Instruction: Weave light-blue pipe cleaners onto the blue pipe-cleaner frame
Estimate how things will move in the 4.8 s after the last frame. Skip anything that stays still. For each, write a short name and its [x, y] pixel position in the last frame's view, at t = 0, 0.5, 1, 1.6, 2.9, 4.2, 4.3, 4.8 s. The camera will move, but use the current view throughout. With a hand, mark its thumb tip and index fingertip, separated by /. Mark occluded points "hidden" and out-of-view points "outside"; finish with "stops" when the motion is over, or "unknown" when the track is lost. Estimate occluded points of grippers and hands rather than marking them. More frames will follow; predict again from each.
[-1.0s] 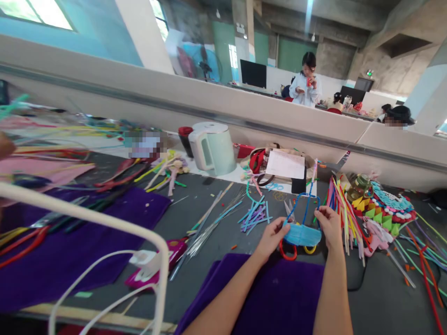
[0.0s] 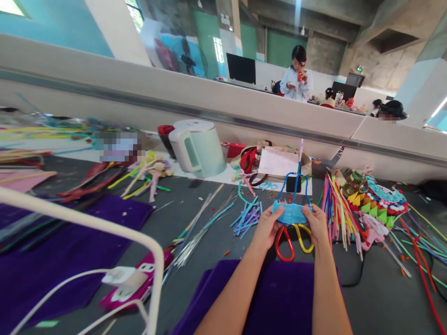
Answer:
blue pipe-cleaner frame with light-blue weaving: [291, 212] [289, 213] [287, 215] [284, 212] [288, 216] [279, 203] stops
left hand: [286, 209]/[286, 206] [287, 208]/[287, 204] [287, 209]/[285, 208] [284, 207]/[281, 206] [287, 211]/[286, 209] [275, 206]/[271, 196] stops
right hand: [303, 208]/[303, 210] [300, 208]/[300, 212] [298, 208]/[299, 213] [299, 209]/[297, 211] [322, 202]/[318, 204] [332, 217]/[338, 214] [332, 217]/[338, 215] [333, 215]/[337, 208]

